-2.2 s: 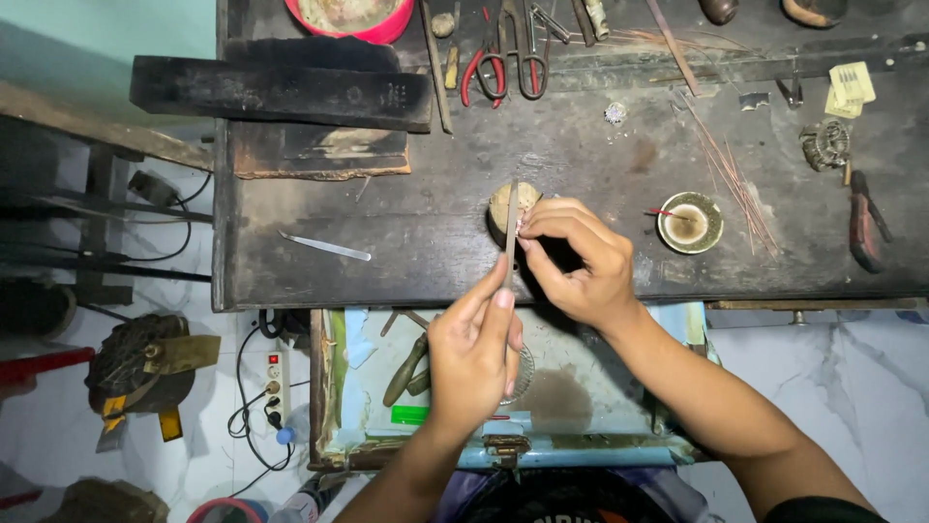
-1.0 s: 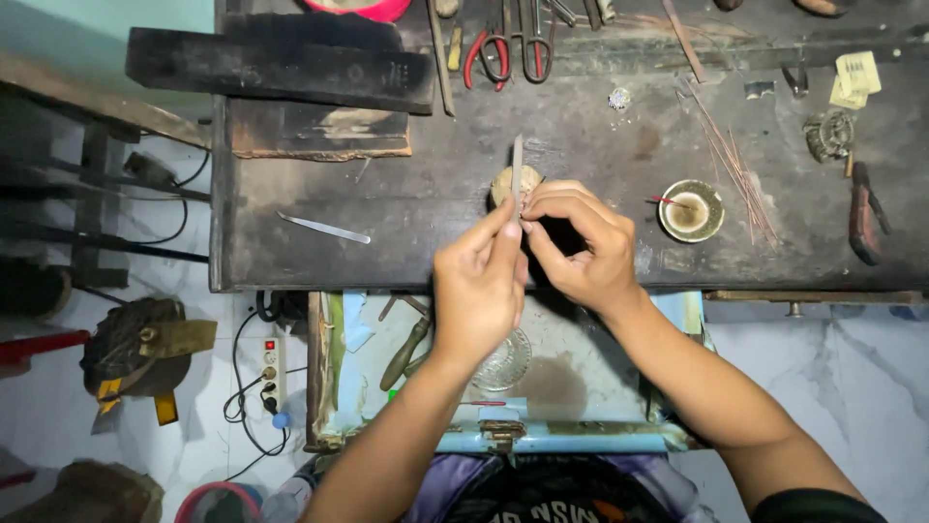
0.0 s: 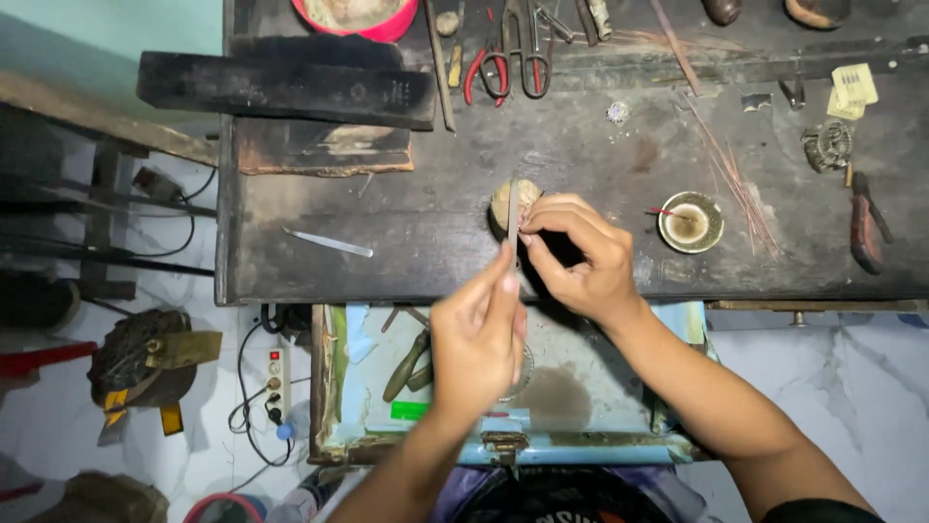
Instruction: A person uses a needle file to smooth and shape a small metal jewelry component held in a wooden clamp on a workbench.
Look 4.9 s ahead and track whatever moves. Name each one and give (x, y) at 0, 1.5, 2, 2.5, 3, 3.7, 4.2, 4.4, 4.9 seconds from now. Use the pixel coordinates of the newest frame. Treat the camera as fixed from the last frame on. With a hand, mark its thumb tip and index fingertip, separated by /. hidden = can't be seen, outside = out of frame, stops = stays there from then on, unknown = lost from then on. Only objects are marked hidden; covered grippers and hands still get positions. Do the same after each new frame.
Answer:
flat file with wooden handle: (512, 261) (514, 257) (490, 222) (509, 248) (493, 244) (490, 241) (497, 240) stops
small copper jewelry piece: (523, 224) (525, 217) (546, 249) (544, 294) (535, 291) (530, 290) stops
left hand: (507, 283)/(511, 248) (508, 282)/(511, 243) (524, 273)/(516, 239) (538, 302)/(525, 275) (534, 288)/(521, 278) (529, 278)/(527, 269) (524, 279)/(530, 267) stops
right hand: (525, 228)/(525, 230) (527, 223)/(528, 225) (549, 251)/(557, 250) (561, 298)/(562, 290) (548, 303)/(565, 245) (544, 299)/(573, 251) (536, 300)/(553, 263) (532, 296)/(540, 262) (535, 294)/(537, 272)

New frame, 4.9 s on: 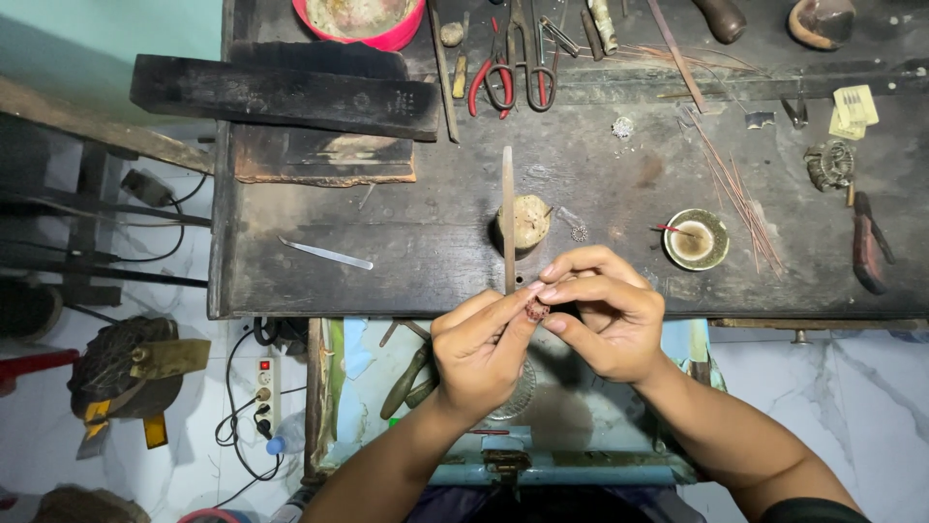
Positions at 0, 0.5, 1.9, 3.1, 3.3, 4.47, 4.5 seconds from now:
flat file with wooden handle: (509, 266) (483, 258) (443, 295) (464, 328) stops
small copper jewelry piece: (537, 309) (539, 293) (571, 250) (564, 251) stops
left hand: (531, 303)/(537, 289) (499, 288)/(471, 242) (449, 309)/(435, 287) (450, 289)/(444, 267) (454, 273)/(449, 254) (535, 72)/(531, 82) (533, 74)/(529, 85)
right hand: (544, 317)/(547, 294) (546, 300)/(547, 288) (579, 255)/(591, 235) (570, 262)/(580, 242) (571, 263)/(581, 242) (560, 264)/(571, 252) (560, 263)/(572, 251)

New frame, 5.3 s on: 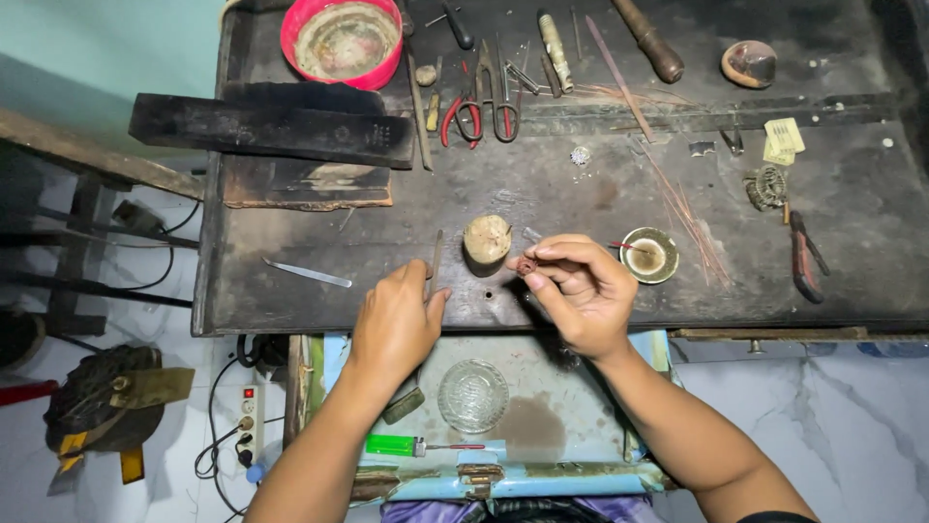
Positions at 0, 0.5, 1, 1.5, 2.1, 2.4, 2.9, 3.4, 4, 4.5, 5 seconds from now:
flat file with wooden handle: (428, 291) (410, 349) stops
small copper jewelry piece: (525, 267) (519, 264) (523, 261) (524, 261) (525, 260) (529, 264) (522, 265) (514, 248) (526, 255) (523, 259) (521, 262)
red-handled needle file: hidden hidden hidden hidden hidden (466, 37) (415, 163) (437, 210) (388, 146) (443, 144) (462, 150)
dark metal scissors: (488, 96) (488, 96) (497, 82) (481, 88) (466, 94) (459, 97) stops
left hand: (440, 297)/(425, 283) (478, 127)/(473, 127) (493, 113)/(484, 97) (486, 99)/(480, 97) (525, 87)/(500, 87) (455, 62)/(450, 88) (427, 236)/(448, 196) (420, 179)/(446, 202) (474, 200)/(480, 200) (503, 218)/(507, 217) (506, 227)/(513, 233)
right hand: (529, 274)/(538, 254) (523, 271)/(533, 252) (527, 268)/(537, 251) (525, 270)/(537, 252) (530, 267)/(540, 250) (533, 271)/(545, 252) (531, 273)/(538, 251) (511, 261)/(528, 240) (522, 264)/(544, 249) (519, 266)/(540, 249) (514, 269)/(534, 253)

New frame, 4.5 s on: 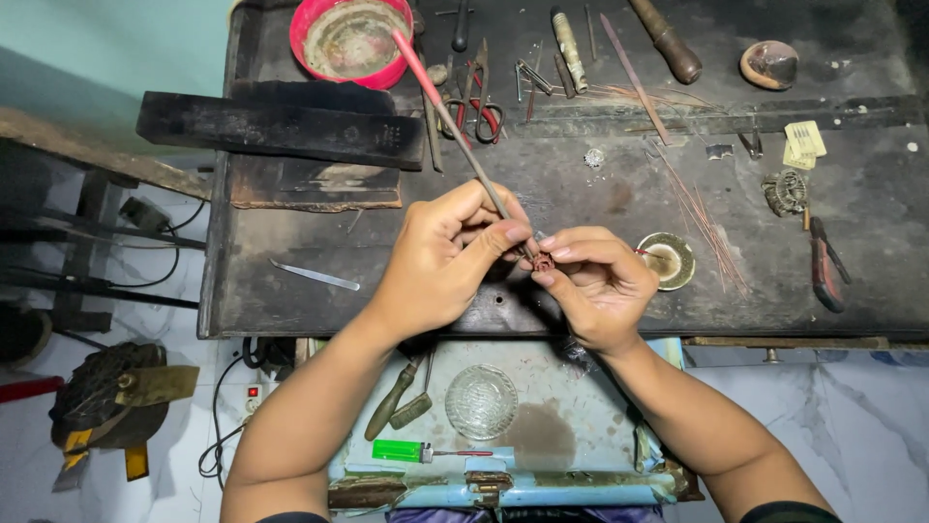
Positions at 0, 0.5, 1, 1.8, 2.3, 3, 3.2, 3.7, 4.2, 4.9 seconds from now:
small copper jewelry piece: (541, 263) (539, 266) (538, 267) (536, 277) (532, 286) (532, 287) (529, 285) (528, 282) (528, 282) (524, 276)
red-handled needle file: (464, 145) (483, 151) (474, 146) (494, 155) (498, 160) (492, 162) (492, 162) (487, 157) (461, 139) (469, 147)
left hand: (526, 222)/(529, 221) (528, 231)/(534, 237) (524, 225)/(528, 235) (530, 240)/(528, 250) (535, 253)/(517, 264) (537, 254)/(511, 266) (536, 250)/(507, 270) (527, 239)/(504, 268) (508, 221)/(505, 248) (508, 225)/(508, 249)
right hand: (537, 270)/(559, 253) (532, 273)/(553, 257) (531, 273)/(552, 262) (528, 278)/(549, 271) (525, 285)/(542, 280) (525, 280)/(543, 283) (522, 278)/(538, 283) (522, 279)/(535, 283) (528, 279)/(559, 268) (518, 281)/(536, 277)

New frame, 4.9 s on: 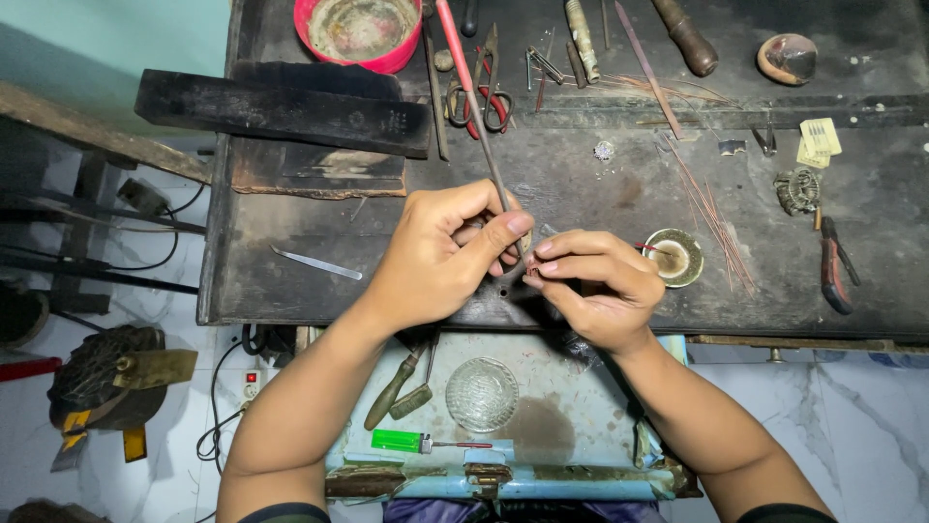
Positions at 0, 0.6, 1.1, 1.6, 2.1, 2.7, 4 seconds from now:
red-handled needle file: (482, 134) (487, 137) (490, 130) (503, 142) (502, 143) (511, 146) (502, 142)
left hand: (521, 217)/(519, 241) (524, 215)/(521, 240) (520, 210)/(518, 234) (527, 217)/(525, 240) (528, 219)/(523, 245) (536, 234)/(520, 253) (532, 217)/(518, 248)
right hand: (526, 274)/(546, 271) (529, 269)/(549, 267) (527, 269)/(543, 272) (524, 272)/(545, 267) (530, 275)/(561, 257) (530, 277)/(563, 264) (526, 280)/(537, 275)

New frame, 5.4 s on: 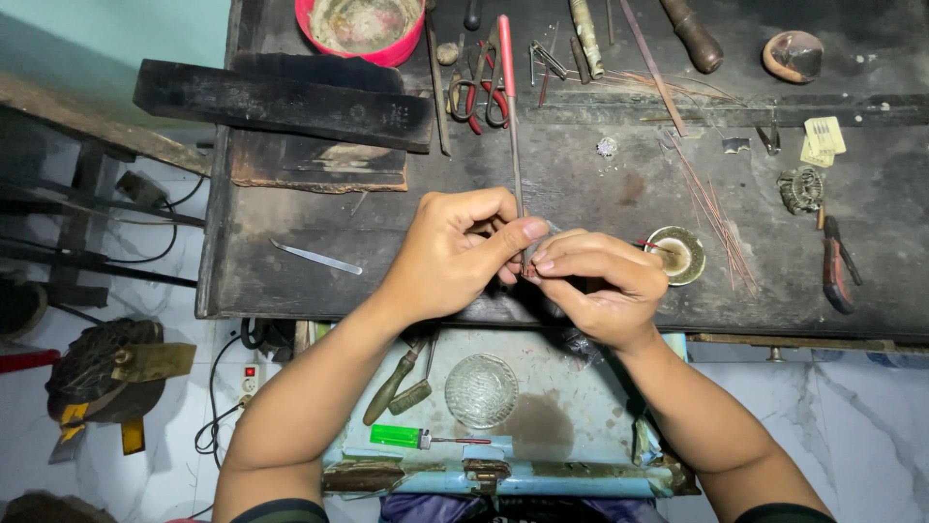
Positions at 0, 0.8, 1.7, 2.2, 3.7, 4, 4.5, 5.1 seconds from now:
red-handled needle file: (514, 142) (492, 122) (510, 144) (510, 144) (508, 146) (508, 145) (500, 135) (499, 136)
left hand: (541, 222)/(524, 248) (528, 202)/(517, 235) (538, 222)/(522, 248) (538, 222)/(519, 248) (537, 221)/(518, 247) (538, 221)/(519, 247) (532, 212)/(515, 240) (532, 214)/(515, 241)
right hand: (530, 270)/(543, 272) (528, 272)/(548, 262) (532, 273)/(570, 257) (530, 274)/(566, 259) (529, 274)/(566, 261) (527, 275)/(564, 262) (528, 273)/(549, 260) (532, 274)/(566, 254)

